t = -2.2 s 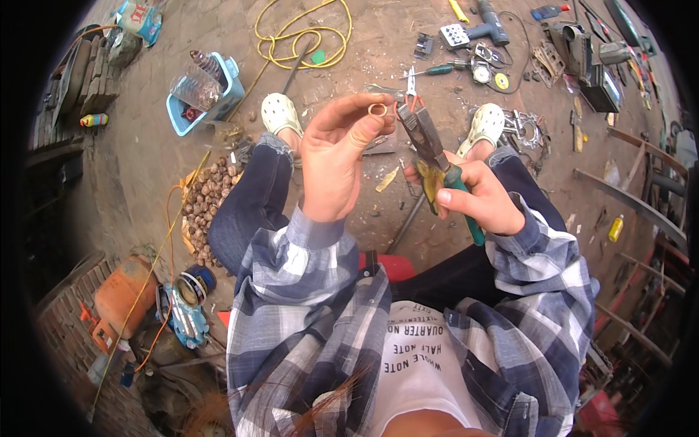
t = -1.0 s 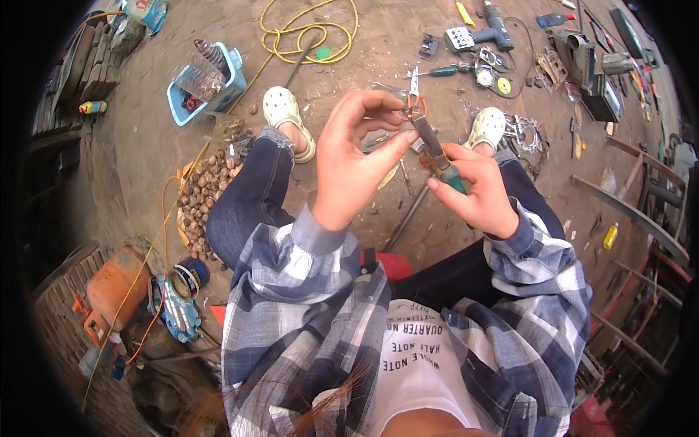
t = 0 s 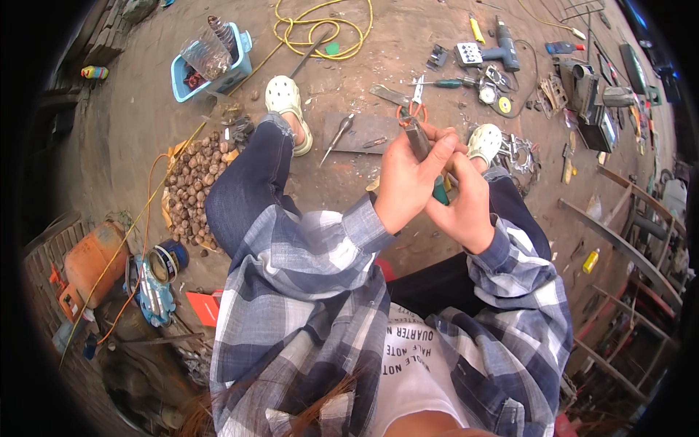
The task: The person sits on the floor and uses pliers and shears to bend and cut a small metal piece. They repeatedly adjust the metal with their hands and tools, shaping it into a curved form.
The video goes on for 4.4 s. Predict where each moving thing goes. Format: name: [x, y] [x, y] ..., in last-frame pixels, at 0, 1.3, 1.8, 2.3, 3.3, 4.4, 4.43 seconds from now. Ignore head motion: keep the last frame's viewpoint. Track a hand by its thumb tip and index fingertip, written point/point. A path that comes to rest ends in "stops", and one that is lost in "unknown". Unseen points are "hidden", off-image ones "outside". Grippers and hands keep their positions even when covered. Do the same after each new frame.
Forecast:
green and yellow pliers: [426, 156] [435, 155] [434, 152] [438, 139] [438, 171] stops
small copper ring: [408, 120] [436, 121] [435, 119] [437, 100] [434, 108] [436, 115] [434, 115]
left hand: [450, 137]/[451, 139] [461, 156]/[449, 138] [458, 150]/[447, 141] [461, 140]/[443, 117] [421, 111]/[435, 97] [421, 116]/[430, 97] [420, 116]/[429, 96]
right hand: [425, 190]/[439, 158] [408, 205]/[413, 166] [408, 202]/[412, 170] [418, 200]/[418, 161] [449, 239]/[399, 193] [451, 243]/[409, 187] [452, 242]/[409, 186]

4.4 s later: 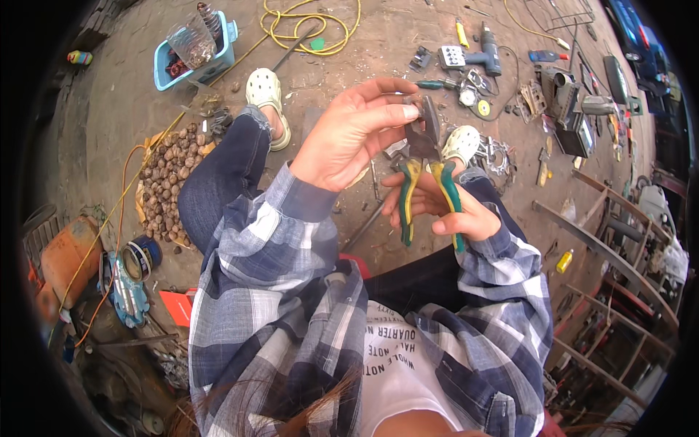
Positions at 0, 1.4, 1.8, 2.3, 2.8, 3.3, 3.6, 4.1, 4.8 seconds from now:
green and yellow pliers: [426, 164] [406, 128] [390, 128] [436, 134] [415, 156] [399, 180] [363, 191] stops
small copper ring: [419, 109] [396, 82] [373, 88] [434, 85] hidden hidden hidden hidden [422, 110]
left hand: [406, 109]/[414, 91] [430, 139]/[423, 134] [412, 138]/[413, 138] [423, 93]/[423, 76] [328, 61]/[344, 56] [359, 114]/[359, 111] [355, 124]/[356, 121] [356, 133]/[358, 131] [416, 113]/[419, 90]
right hand: [435, 235]/[390, 180] [391, 172]/[401, 135] [380, 174]/[396, 147] [433, 202]/[384, 158] [427, 222]/[383, 175] [389, 195]/[404, 196] [386, 163]/[394, 163] [399, 119]/[403, 118] [429, 112]/[425, 103]

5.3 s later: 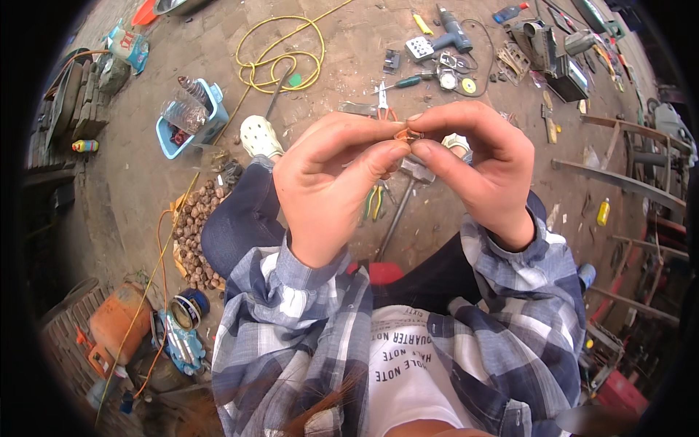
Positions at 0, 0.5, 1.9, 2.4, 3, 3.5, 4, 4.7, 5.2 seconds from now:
small copper ring: [406, 137] [401, 131] [391, 129] [396, 137] [385, 129] [378, 133] [387, 138] [316, 100] [303, 128]
left hand: [397, 150]/[393, 129] [380, 141]/[384, 120] [378, 147]/[373, 130] [387, 151]/[383, 135] [380, 145]/[371, 127] [378, 146]/[369, 125] [381, 150]/[376, 133] [304, 112]/[305, 100] [298, 135]/[297, 129]
right hand: [422, 147]/[419, 119] [410, 142]/[407, 122] [400, 137]/[395, 113] [401, 144]/[394, 128] [405, 132]/[392, 117] [399, 133]/[393, 118] [400, 141]/[402, 133] [400, 119]/[400, 115] [382, 210]/[385, 211]

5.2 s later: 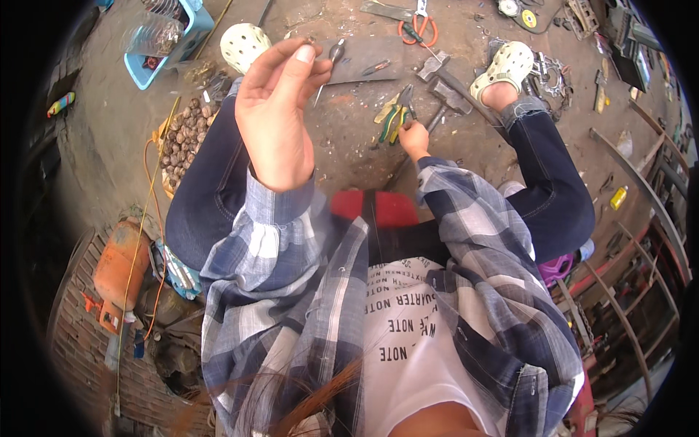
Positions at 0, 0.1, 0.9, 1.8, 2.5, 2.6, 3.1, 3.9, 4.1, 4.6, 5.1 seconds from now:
small copper ring: [311, 43] [332, 58] [368, 80] [376, 83] stops
screwdriver with dark green handle: [416, 37] [416, 37] [410, 33] [357, 45] [352, 49] [351, 49] [345, 49] [346, 51] [347, 54] [341, 56] [348, 56]
left hand: [302, 55]/[301, 43] [323, 65]/[321, 55] [367, 81]/[363, 81] [372, 86]/[370, 86] stops
right hand: [400, 127]/[403, 127] [403, 117]/[405, 118] [418, 52]/[430, 48] [394, 79]/[398, 72] [390, 84]/[395, 76] [390, 84]/[393, 76] [387, 84]/[390, 76] [385, 78]/[383, 69] [391, 82]/[389, 72] [389, 86]/[388, 77] [385, 78]/[384, 72]

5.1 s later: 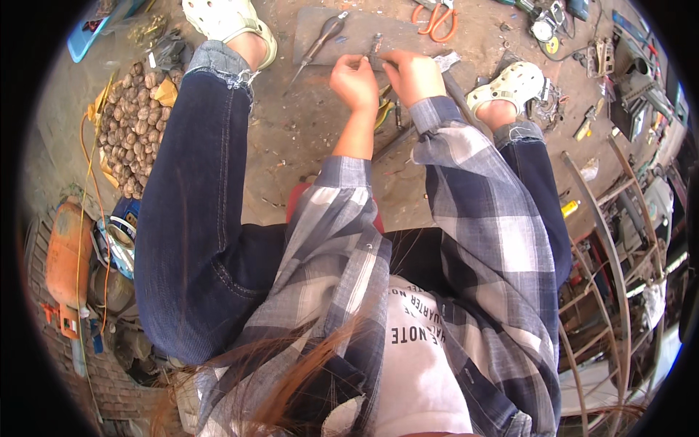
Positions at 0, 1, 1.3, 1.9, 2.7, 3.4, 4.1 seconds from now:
small copper ring: [366, 58] [407, 24] [489, 32] [576, 114] [586, 123] [480, 23] [423, 54]
screwdriver with dark green handle: [388, 64] [449, 61] [531, 74] [588, 134] [595, 143] [549, 111] [462, 80]
left hand: [364, 59]/[361, 59] [400, 28]/[405, 21] [482, 38]/[488, 29] [563, 114]/[570, 97] [574, 126]/[581, 106] [477, 30]/[470, 21] [418, 53]/[412, 52]
right hand: [385, 64]/[385, 56] [442, 61]/[440, 47] [521, 77]/[524, 55] [576, 132]/[581, 117] [589, 138]/[591, 123] [542, 123]/[557, 101] [455, 82]/[459, 71]

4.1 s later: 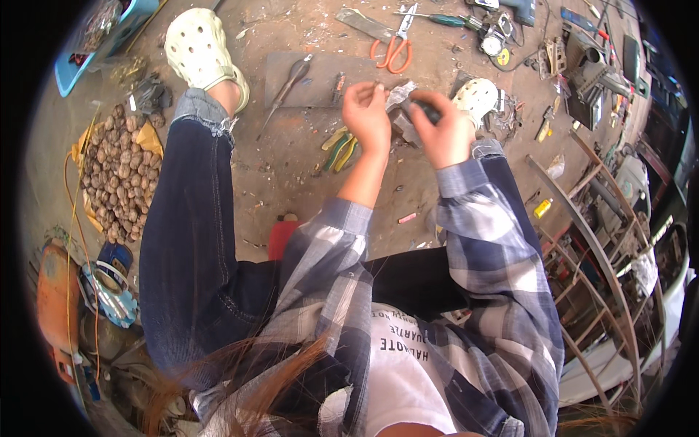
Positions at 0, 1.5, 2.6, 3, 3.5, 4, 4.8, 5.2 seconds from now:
small copper ring: [382, 86] [359, 110] stops
screwdriver with dark green handle: [419, 107] [384, 107] [383, 104] [383, 103] [365, 111] [372, 110] [383, 110] [381, 99]
left hand: [378, 87]/[372, 86] [354, 107]/[350, 108] stops
right hand: [413, 110]/[416, 99] [376, 110]/[378, 103] unknown

